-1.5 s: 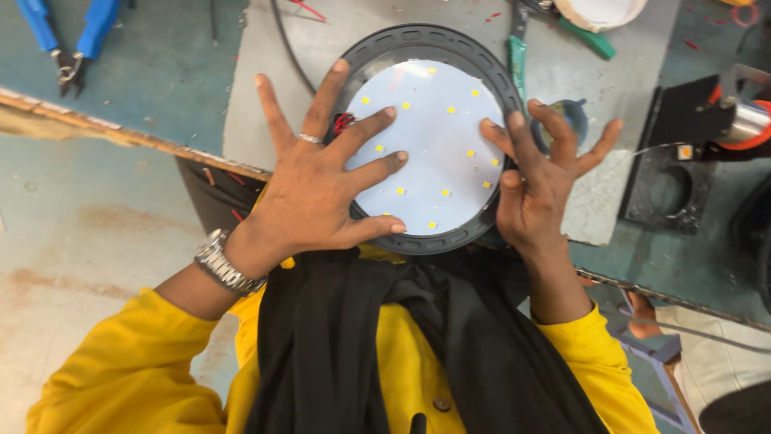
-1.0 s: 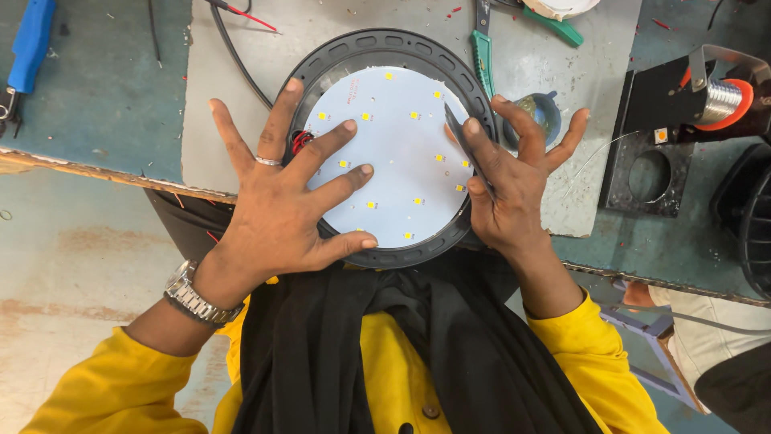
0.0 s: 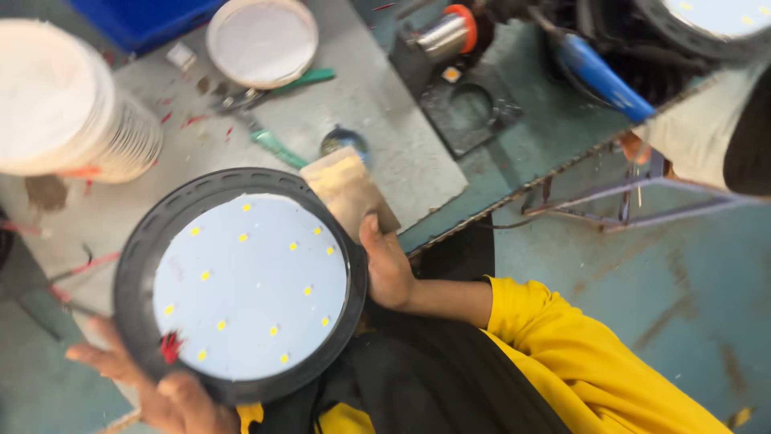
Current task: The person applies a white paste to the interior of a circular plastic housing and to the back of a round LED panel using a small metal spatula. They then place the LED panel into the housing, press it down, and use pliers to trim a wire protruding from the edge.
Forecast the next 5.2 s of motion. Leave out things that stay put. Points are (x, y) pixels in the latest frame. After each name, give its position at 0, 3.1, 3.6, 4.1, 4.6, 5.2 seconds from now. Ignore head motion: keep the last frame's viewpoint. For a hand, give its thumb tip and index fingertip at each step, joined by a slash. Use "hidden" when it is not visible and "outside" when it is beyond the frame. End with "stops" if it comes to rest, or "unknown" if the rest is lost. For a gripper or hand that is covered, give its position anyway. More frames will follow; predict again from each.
flat metal spatula: (349, 193) hidden (495, 125) (470, 120) (484, 121) (471, 140)
round black lamp housing: hidden outside outside outside (129, 375) (212, 281)

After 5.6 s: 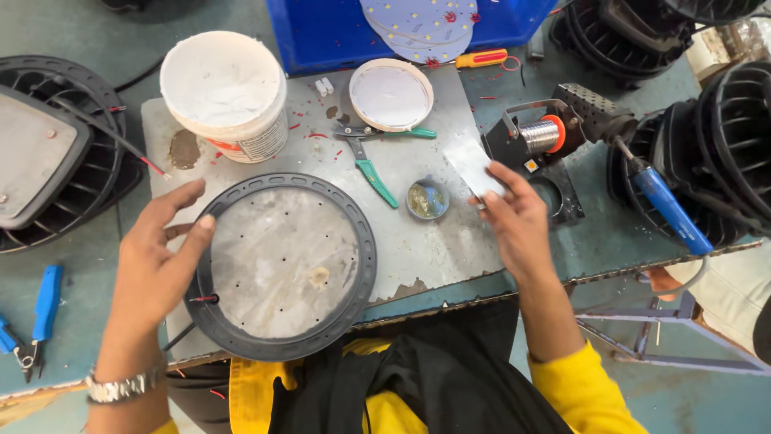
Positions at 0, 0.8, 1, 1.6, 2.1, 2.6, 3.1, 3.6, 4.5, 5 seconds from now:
flat metal spatula: (476, 170) (451, 120) stops
round black lamp housing: (281, 265) (348, 212) (349, 209) (348, 235) (363, 226) (383, 212) (401, 218) (402, 227) (370, 239) (376, 266)
blue-handled cutting pliers: (29, 330) (29, 330) (29, 330) (29, 330) (29, 330) (29, 330) (6, 316) outside (353, 168) (338, 149)
left hand: (210, 223)/(199, 184) (255, 314)/(213, 279) (259, 301)/(220, 266) (221, 249)/(214, 213) (227, 229)/(232, 213) (237, 219)/(209, 187) (278, 219)/(271, 195) (278, 238)/(283, 225) (265, 230)/(233, 207) (269, 230)/(259, 235)
right hand: (488, 197)/(492, 170) (488, 147)/(497, 115) (492, 150)/(505, 126) (370, 258)/(364, 244) (316, 242)/(301, 228) (63, 328)/outside (39, 328)/outside outside (354, 161)/(335, 165) (342, 173)/(325, 145)

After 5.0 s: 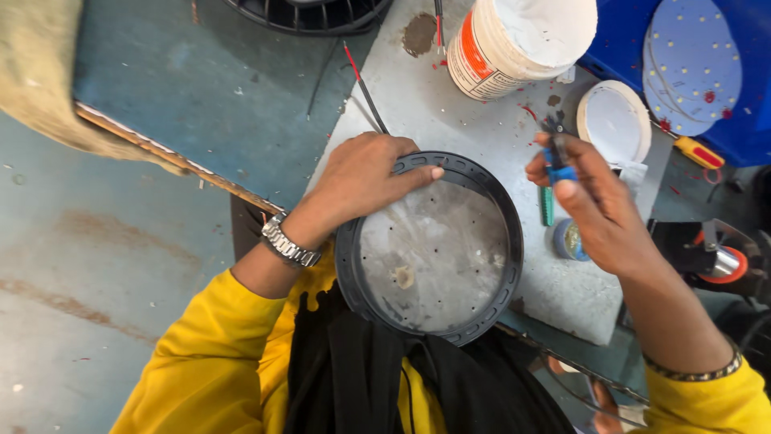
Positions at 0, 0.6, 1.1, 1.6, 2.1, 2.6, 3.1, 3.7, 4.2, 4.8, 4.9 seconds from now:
blue-handled cutting pliers: (558, 159) (489, 157) (492, 153) (494, 154) (495, 154) (496, 158) (495, 156) (496, 157) (513, 135) (499, 152) (498, 151)
left hand: (437, 177)/(411, 169) (434, 163)/(406, 169) (432, 161)/(410, 164) (433, 161)/(412, 161) stops
right hand: (561, 187)/(543, 145) (479, 172)/(465, 164) (480, 176)/(467, 162) (482, 177)/(469, 162) (484, 175)/(468, 163) (486, 180)/(470, 166) (485, 178)/(469, 163) (486, 179)/(470, 163) (489, 138)/(482, 145) (487, 165)/(476, 166) (486, 167)/(473, 167)

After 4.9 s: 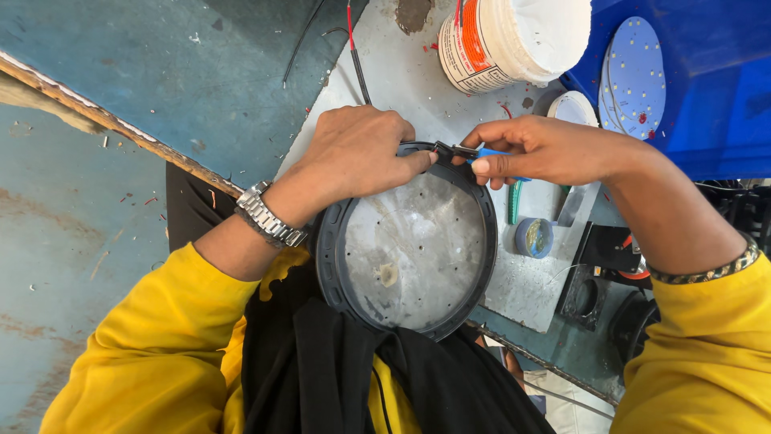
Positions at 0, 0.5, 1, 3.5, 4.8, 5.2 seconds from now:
round black lamp housing: (407, 242) (407, 242) (407, 243) (421, 223) (435, 214) (448, 251)
blue-handled cutting pliers: (481, 154) (478, 153) (488, 130) (241, 97) stops
round white LED panel: hidden hidden (638, 72) (649, 105) hidden (523, 268)
left hand: (430, 162)/(400, 156) (430, 161)/(400, 159) (432, 164)/(402, 155) (406, 141)/(391, 147) (390, 151)/(383, 134) (364, 251)/(365, 196)
right hand: (476, 172)/(457, 169) (474, 175)/(455, 170) (470, 138)/(460, 140) (617, 11)/(666, 31) unknown

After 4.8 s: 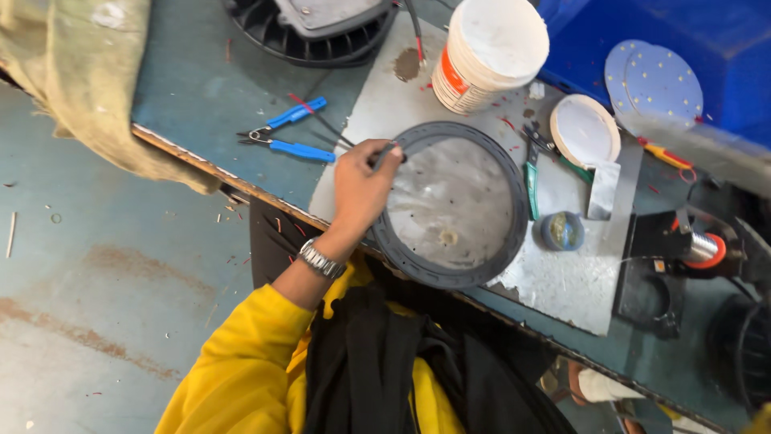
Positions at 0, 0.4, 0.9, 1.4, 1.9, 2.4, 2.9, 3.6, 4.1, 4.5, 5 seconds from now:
round black lamp housing: (448, 205) (454, 225) (457, 214) (461, 209) (462, 209) (459, 207) (457, 206) (462, 210) (461, 208) (453, 203) (458, 203)
round white LED panel: hidden (528, 231) (563, 248) (526, 251) (487, 220) (484, 221) (477, 222) (461, 214) (460, 195) (448, 192) (454, 191)
left hand: (398, 154)/(394, 144) (379, 231)/(377, 187) (397, 219)/(392, 179) (399, 206)/(401, 184) (408, 229)/(406, 188) (407, 228)/(404, 186) (396, 226)/(386, 197) (399, 194)/(403, 178) (392, 188)/(397, 186) (387, 185)/(387, 186) (398, 181)/(393, 166)

